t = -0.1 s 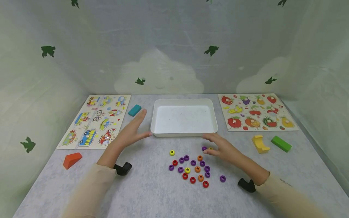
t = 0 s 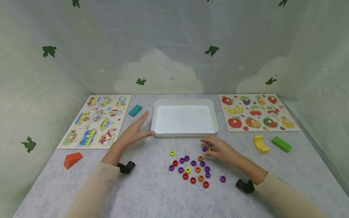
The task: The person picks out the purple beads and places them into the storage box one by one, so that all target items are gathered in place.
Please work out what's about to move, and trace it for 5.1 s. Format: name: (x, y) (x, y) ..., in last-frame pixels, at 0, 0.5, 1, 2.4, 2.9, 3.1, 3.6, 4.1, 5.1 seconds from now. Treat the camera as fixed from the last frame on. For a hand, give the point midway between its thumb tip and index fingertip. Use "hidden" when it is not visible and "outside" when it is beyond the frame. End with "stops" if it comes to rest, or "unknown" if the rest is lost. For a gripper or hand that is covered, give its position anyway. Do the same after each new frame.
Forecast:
purple bead: (204, 149) (204, 147) (201, 120) (196, 119) stops
purple bead: (223, 179) (223, 179) (223, 179) (223, 179) (223, 179) (221, 173) (207, 125) (199, 124) (198, 126)
right hand: (197, 147) (198, 148) (195, 121) (209, 157) (215, 180) (213, 172) (201, 127) (192, 125) (197, 155)

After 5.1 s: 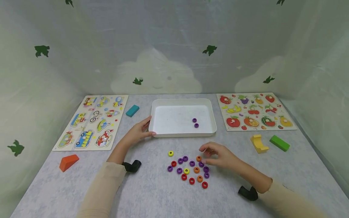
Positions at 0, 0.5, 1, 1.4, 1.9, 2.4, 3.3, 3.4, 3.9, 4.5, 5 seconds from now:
purple bead: (201, 164) (201, 165) (201, 135) (194, 120) (192, 123) stops
purple bead: (206, 169) (206, 169) (206, 169) (206, 169) (206, 169) (206, 169) (205, 170) (205, 168) (199, 123) (195, 120) (195, 121)
right hand: (196, 155) (193, 166) (194, 136) (187, 121) (186, 124) (194, 133) (200, 170) (199, 167) (193, 124) (189, 120) (189, 124)

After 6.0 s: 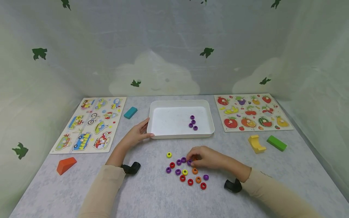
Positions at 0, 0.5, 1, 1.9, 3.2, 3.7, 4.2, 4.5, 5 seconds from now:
purple bead: (189, 162) (188, 123) (190, 121) (191, 118) stops
purple bead: (183, 160) (183, 160) (183, 160) (183, 160) (187, 121) (186, 124) stops
purple bead: (179, 162) (179, 162) (179, 162) (179, 162) (179, 162) (179, 162) (179, 162) (179, 162) (178, 154)
right hand: (183, 162) (183, 124) (184, 120) (179, 150) (181, 122) (180, 123) (173, 140) (171, 159) (173, 153)

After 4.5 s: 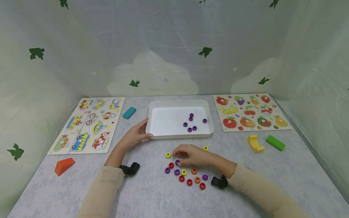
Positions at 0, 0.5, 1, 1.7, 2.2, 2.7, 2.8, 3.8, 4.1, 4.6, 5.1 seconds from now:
purple bead: (178, 163) (177, 154) (188, 121) stops
purple bead: (205, 177) (205, 177) (205, 177) (205, 177) (205, 177) (205, 178) (204, 177) (192, 126) stops
right hand: (170, 159) (172, 154) (182, 123) (185, 122) (194, 158) (197, 179) (197, 177) (186, 126) (185, 125) (176, 145) (170, 171)

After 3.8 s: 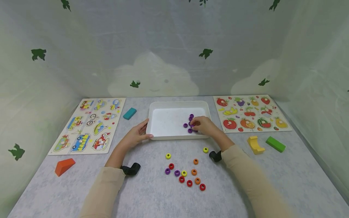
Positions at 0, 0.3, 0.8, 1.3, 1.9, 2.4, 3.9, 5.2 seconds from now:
purple bead: (177, 173) (177, 173) (177, 173) (177, 173) (185, 131) (189, 126) stops
purple bead: (167, 171) (167, 171) (167, 171) (167, 171) (167, 171) (167, 171) (167, 170) (192, 125)
right hand: (186, 126) (185, 126) (176, 146) (170, 172) (179, 133) (183, 127) (161, 170) (190, 119)

